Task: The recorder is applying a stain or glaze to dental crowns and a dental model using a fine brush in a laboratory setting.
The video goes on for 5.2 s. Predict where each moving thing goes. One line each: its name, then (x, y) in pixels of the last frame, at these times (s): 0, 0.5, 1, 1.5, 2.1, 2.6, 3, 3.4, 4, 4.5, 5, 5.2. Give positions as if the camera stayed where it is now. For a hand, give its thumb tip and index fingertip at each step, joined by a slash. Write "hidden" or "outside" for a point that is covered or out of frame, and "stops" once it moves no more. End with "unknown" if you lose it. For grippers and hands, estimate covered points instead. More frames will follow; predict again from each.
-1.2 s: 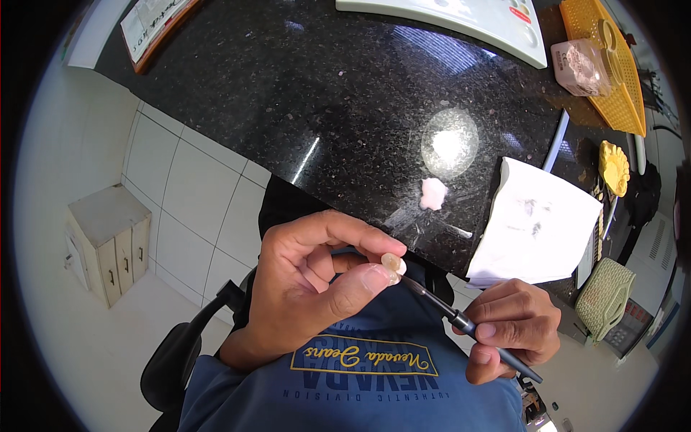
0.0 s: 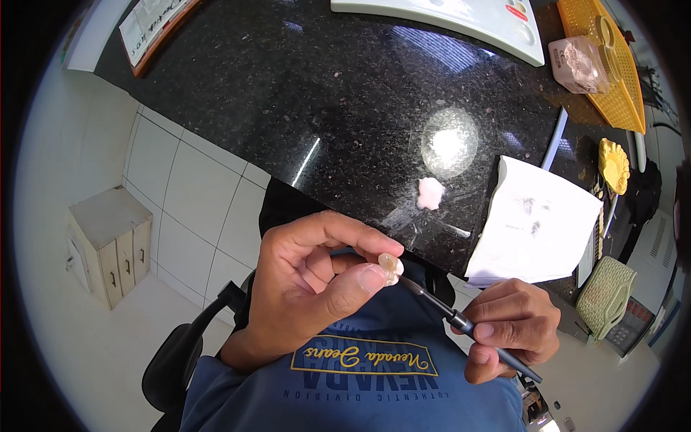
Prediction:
small dental crown: (390, 268) (390, 268) (390, 268) (391, 267) (418, 284) (467, 307) hidden hidden hidden (475, 305) stops
fine black brush: (466, 325) (465, 325) (467, 324) (483, 324) (524, 290) (568, 313) (550, 304) (546, 303) (554, 310) (565, 306) (558, 307) (581, 304)
stained white tissue: (533, 222) (533, 222) (533, 222) (533, 222) (535, 221) (544, 236) (532, 244) (529, 240) (531, 246) (530, 241) (528, 238) (534, 243)
right hand: (453, 344)/(475, 330) (450, 344)/(476, 330) (451, 341)/(475, 328) (465, 356)/(495, 334) (477, 284)/(491, 269) (509, 307)/(529, 284) (475, 327)/(499, 301) (470, 330)/(492, 304) (482, 337)/(501, 305) (527, 317)/(524, 283) (516, 327)/(511, 289) (555, 307)/(547, 271)

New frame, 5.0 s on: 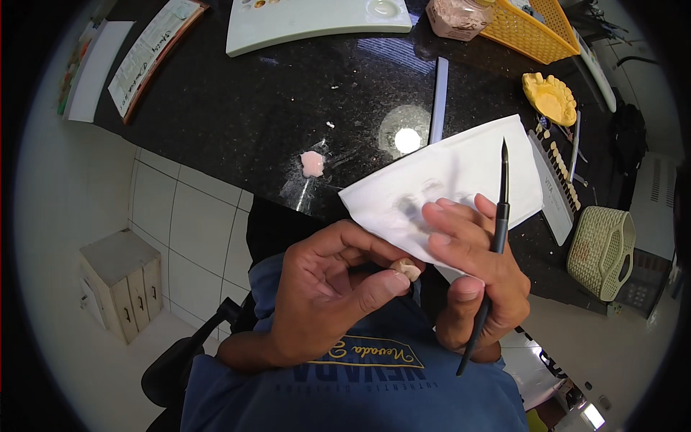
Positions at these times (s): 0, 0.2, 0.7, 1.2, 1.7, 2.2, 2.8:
small dental crown: (406, 269) (404, 271) (390, 268) (275, 212) (276, 164) (422, 117) (495, 9)
fine black brush: (496, 254) (529, 245) (515, 246) (547, 225) (618, 203) (572, 120) (606, 153)
stained white tissue: (443, 189) (459, 196) (477, 200) (486, 186) stops
yellow dental model: (550, 98) (550, 98) (550, 98) (550, 98) (550, 98) (553, 98) (567, 124)
left hand: (397, 276)/(395, 252) (397, 283)/(401, 255) (379, 270)/(384, 250) (278, 220)/(267, 199) (277, 170)/(269, 144) (415, 124)/(422, 94) (485, 13)/(485, 5)
right hand: (439, 280)/(432, 242) (488, 253)/(475, 218) (432, 295)/(475, 228) (516, 278)/(504, 205) (596, 159)/(609, 139) (533, 107)/(566, 94) (576, 109)/(578, 102)

